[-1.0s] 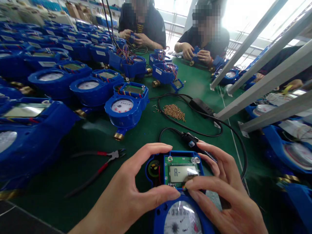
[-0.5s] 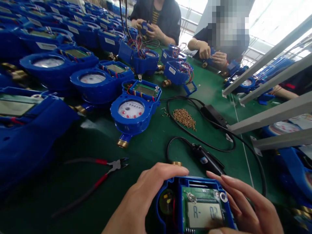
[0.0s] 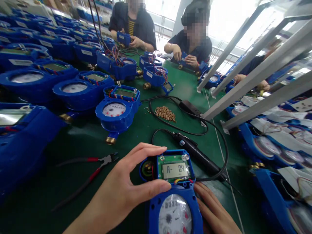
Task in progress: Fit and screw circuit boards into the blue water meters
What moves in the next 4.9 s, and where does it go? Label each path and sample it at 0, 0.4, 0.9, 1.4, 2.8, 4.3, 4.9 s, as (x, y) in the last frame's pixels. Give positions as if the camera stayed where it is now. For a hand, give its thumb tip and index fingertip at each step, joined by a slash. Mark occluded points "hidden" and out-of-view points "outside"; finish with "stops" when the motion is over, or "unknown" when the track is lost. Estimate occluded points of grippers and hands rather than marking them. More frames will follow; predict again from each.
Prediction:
blue water meter with LCD board: (173, 194) (177, 209) (178, 214) (177, 210) (175, 210) (177, 192) (176, 182)
black electric screwdriver: (200, 157) (200, 157) (219, 160) hidden hidden (291, 105) (226, 89)
left hand: (173, 185)/(169, 155) (171, 182)/(168, 153) (179, 183)/(168, 150) (175, 180)/(165, 151) (173, 177)/(163, 154) (170, 182)/(169, 154) (168, 181)/(168, 153)
right hand: (200, 211)/(187, 196) (201, 176)/(194, 158) (210, 160)/(205, 143) (275, 156)/(275, 141) (199, 178)/(190, 141) (275, 90)/(263, 100) (213, 82)/(217, 85)

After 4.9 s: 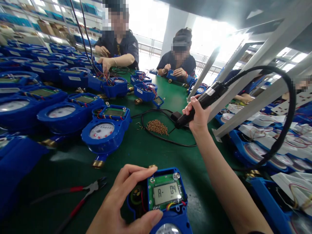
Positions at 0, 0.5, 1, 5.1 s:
blue water meter with LCD board: (163, 205) (163, 211) (164, 226) outside
black electric screwdriver: (201, 104) (232, 100) hidden hidden
right hand: (191, 98)/(195, 99) (212, 91)/(218, 96) unknown

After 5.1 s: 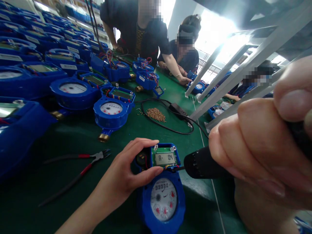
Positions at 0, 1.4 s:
black electric screwdriver: (239, 153) (293, 128)

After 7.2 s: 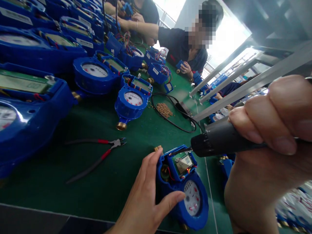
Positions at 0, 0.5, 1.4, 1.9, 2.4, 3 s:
blue water meter with LCD board: (182, 185) (185, 186) (182, 181) (177, 175) (172, 171) (179, 170)
black electric screwdriver: hidden (236, 138) (196, 143) (189, 141) (198, 151) (198, 151)
left hand: (176, 188)/(161, 150) (174, 179)/(166, 153) (180, 165)/(162, 142) unknown

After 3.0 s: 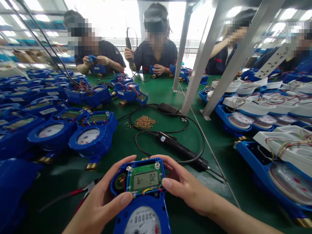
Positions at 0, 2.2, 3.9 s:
blue water meter with LCD board: (141, 198) (142, 212) outside
left hand: (134, 181)/(131, 157) (117, 203)/(104, 173) outside/(100, 190)
right hand: (161, 180)/(152, 159) (156, 190)/(159, 158) outside/(158, 207)

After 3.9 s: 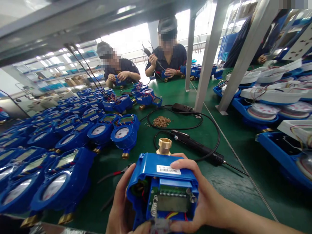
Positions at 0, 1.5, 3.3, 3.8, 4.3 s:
blue water meter with LCD board: (163, 192) (164, 192) (150, 180) (134, 171) (134, 170)
left hand: (152, 209)/(135, 167) (141, 211)/(133, 169) unknown
right hand: outside/(175, 169) outside/(171, 163) (90, 196)/(127, 151) (86, 177)/(117, 149) (104, 184)/(126, 156)

